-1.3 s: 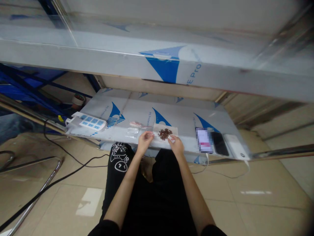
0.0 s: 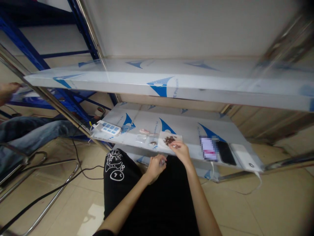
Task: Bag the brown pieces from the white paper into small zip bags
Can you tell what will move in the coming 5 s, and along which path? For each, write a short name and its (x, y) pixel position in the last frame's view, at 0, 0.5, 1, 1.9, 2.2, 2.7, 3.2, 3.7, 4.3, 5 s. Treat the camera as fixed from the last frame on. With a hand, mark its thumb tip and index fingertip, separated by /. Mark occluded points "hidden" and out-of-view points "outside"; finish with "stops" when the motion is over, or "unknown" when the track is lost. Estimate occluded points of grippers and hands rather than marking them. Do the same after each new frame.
small clear zip bag: (162, 164) (162, 170) (167, 154) (161, 157) (162, 153) (153, 141) (156, 151) (155, 149) (156, 152) (159, 149)
left hand: (164, 165)/(167, 161) (167, 168)/(166, 166) (166, 155)/(169, 154) (158, 139)/(162, 140) (157, 139)/(161, 138) (160, 137)/(159, 138) (161, 151)/(160, 152) (158, 148)/(159, 146) (157, 152)/(160, 149) (161, 141)/(164, 141)
right hand: (170, 145)/(170, 145) (176, 156)/(176, 158) (166, 153)/(166, 154) (182, 144)/(180, 143) (185, 148)/(183, 146) (177, 148)/(175, 146) (176, 137)/(175, 137) (163, 143)/(163, 142) (157, 148)/(157, 149) (161, 144)/(160, 144)

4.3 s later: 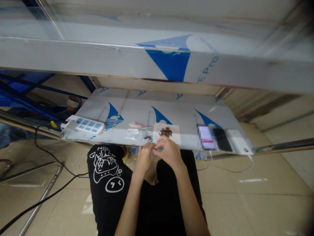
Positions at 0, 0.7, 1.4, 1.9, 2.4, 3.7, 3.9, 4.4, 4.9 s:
small clear zip bag: (153, 153) (159, 154) (161, 148) (159, 150) (159, 150) (158, 152) (158, 152) (159, 154) (162, 152)
left hand: (154, 152)/(157, 148) (160, 144)/(164, 142) (155, 144)/(158, 151) (152, 145)/(155, 152) (155, 146)/(156, 146) (155, 147)/(155, 146) (155, 147)/(155, 147) (157, 149)/(157, 149) (161, 146)/(161, 147)
right hand: (154, 150)/(154, 151) (161, 149)/(159, 147) (168, 142)/(166, 142) (167, 145)/(165, 146) (165, 145)/(164, 145) (162, 148)/(159, 149) (165, 146)/(161, 147) (163, 148)/(161, 149) (164, 146)/(163, 146)

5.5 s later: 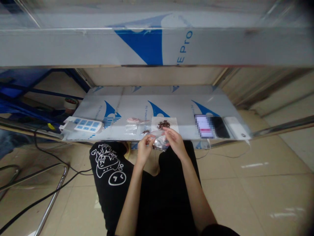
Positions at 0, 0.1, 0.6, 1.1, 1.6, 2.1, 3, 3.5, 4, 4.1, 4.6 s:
small clear zip bag: (159, 140) (154, 139) (146, 130) stops
small clear zip bag: hidden hidden hidden hidden (131, 125) (129, 130) (157, 149) (157, 156) (160, 153) (159, 153) (159, 151)
left hand: (155, 139)/(154, 137) (150, 135)/(150, 133) (144, 127)/(142, 121) (136, 128)/(133, 125) (134, 129)/(134, 129) (126, 128)/(129, 127) (152, 147)/(153, 146) (151, 149)/(147, 142) (162, 154)/(162, 158) (161, 153)/(160, 159) (160, 146)/(161, 153)
right hand: (166, 132)/(163, 129) (169, 131)/(167, 127) (179, 129)/(174, 128) (176, 131)/(173, 129) (173, 132)/(171, 129) (172, 132)/(170, 130) (162, 144)/(161, 141) (166, 158)/(168, 152) (162, 155)/(158, 155) (161, 156)/(157, 156) (161, 148)/(159, 150)

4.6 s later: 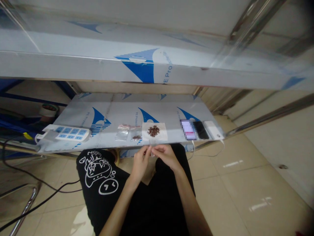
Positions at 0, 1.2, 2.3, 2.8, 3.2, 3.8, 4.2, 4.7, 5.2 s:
small clear zip bag: (151, 153) (152, 146) (145, 149) (142, 150) (138, 148) stops
left hand: (152, 149)/(152, 155) (151, 141)/(153, 142) (149, 149)/(146, 140) (146, 150)/(145, 142) (143, 147)/(140, 141) stops
right hand: (152, 151)/(151, 153) (155, 140)/(153, 140) (148, 147)/(145, 147) (145, 150)/(141, 146) (184, 135)/(193, 128) (186, 135)/(197, 130) (188, 135)/(198, 131) (189, 135)/(199, 132) (190, 132)/(200, 128)

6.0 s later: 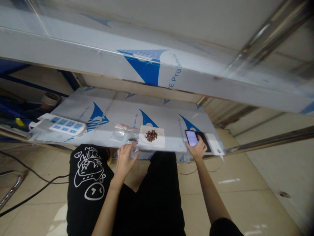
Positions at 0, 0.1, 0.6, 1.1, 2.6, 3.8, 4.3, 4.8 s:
small clear zip bag: (134, 152) (134, 152) (134, 153) (136, 152) (134, 155) (130, 154) (138, 156) (133, 169)
left hand: (138, 152)/(137, 144) (138, 152)/(136, 144) (138, 153)/(136, 145) (141, 151)/(139, 144) (137, 154)/(139, 149) (138, 151)/(136, 148) (139, 158)/(142, 152) (138, 153)/(141, 156)
right hand: (187, 141)/(199, 136) (188, 142)/(201, 136) (188, 136)/(200, 132) (172, 141)/(174, 138) (139, 156)/(139, 154) (152, 140)/(153, 139) (139, 157)/(139, 157) (138, 154)/(137, 153)

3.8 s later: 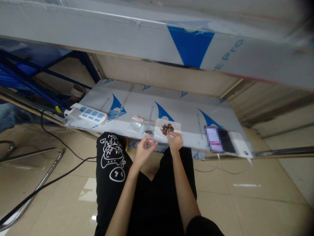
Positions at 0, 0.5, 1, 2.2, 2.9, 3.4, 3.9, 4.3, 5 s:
small clear zip bag: (149, 145) (156, 148) (152, 160) (148, 155) (153, 156) (150, 151) (147, 150) (147, 147) (148, 148)
left hand: (156, 143)/(154, 140) (156, 149)/(159, 145) (157, 145)/(160, 148) (151, 140)/(153, 144) (157, 151)/(160, 147) (145, 137)/(148, 140) (150, 139)/(152, 142) (155, 144)/(153, 144) (155, 145)/(154, 144)
right hand: (168, 133)/(170, 133) (157, 149)/(157, 149) (157, 146)/(156, 145) (168, 135)/(168, 134) (155, 148)/(155, 148) (174, 137)/(173, 134) (169, 139)/(169, 136) (168, 133)/(168, 134) (167, 134)/(168, 134)

